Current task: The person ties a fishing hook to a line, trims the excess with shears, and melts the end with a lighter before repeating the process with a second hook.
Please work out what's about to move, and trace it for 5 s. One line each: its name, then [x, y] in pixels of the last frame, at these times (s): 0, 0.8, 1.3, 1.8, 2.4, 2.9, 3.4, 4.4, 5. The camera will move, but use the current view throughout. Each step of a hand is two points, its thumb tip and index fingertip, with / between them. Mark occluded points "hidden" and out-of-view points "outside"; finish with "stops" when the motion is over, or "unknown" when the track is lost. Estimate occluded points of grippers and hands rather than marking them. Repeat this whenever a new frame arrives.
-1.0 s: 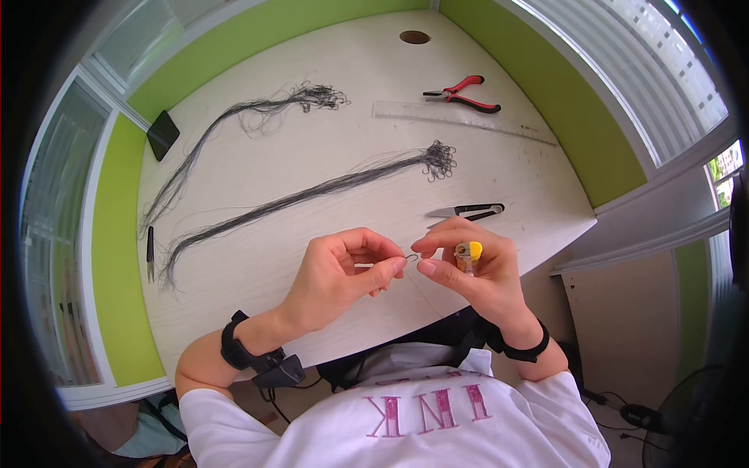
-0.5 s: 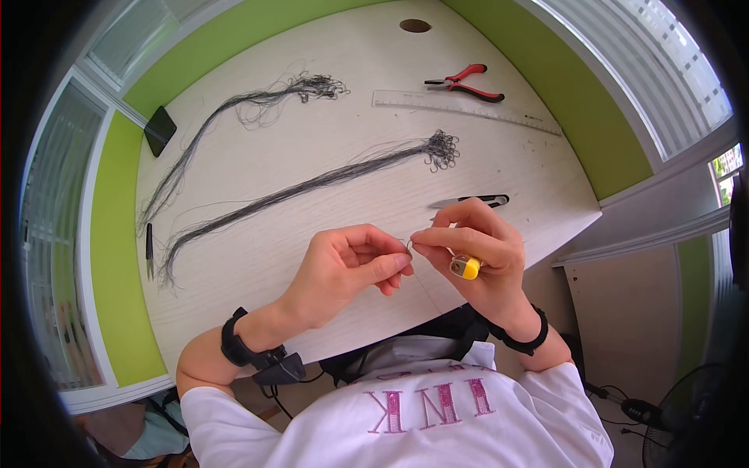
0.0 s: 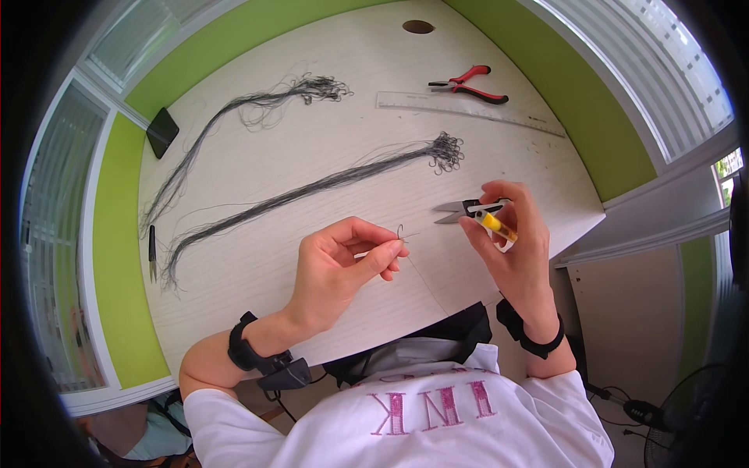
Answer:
yellow lighter: [496, 226] [541, 193] stops
black-handled thread shears: [468, 211] [471, 216] [436, 259] [404, 250] [396, 252] [397, 265] [405, 266] [417, 259] [415, 257]
fishing hook with line: [400, 233] [388, 226] [381, 227] [383, 226] [383, 229] [383, 238] [386, 240] [395, 229] [394, 226]
left hand: [392, 246]/[395, 241] [386, 244]/[384, 241] [380, 244]/[374, 247] [379, 245]/[374, 247] [382, 247]/[377, 248] [380, 253]/[372, 251] [384, 260]/[376, 254] [389, 250]/[394, 241] [387, 248]/[392, 239]
right hand: [472, 223]/[483, 206] [482, 231]/[481, 213] [419, 276]/[417, 279] [425, 247]/[406, 280] [414, 250]/[402, 284] [416, 252]/[405, 296] [419, 254]/[408, 298] [427, 245]/[411, 289] [424, 241]/[414, 286]

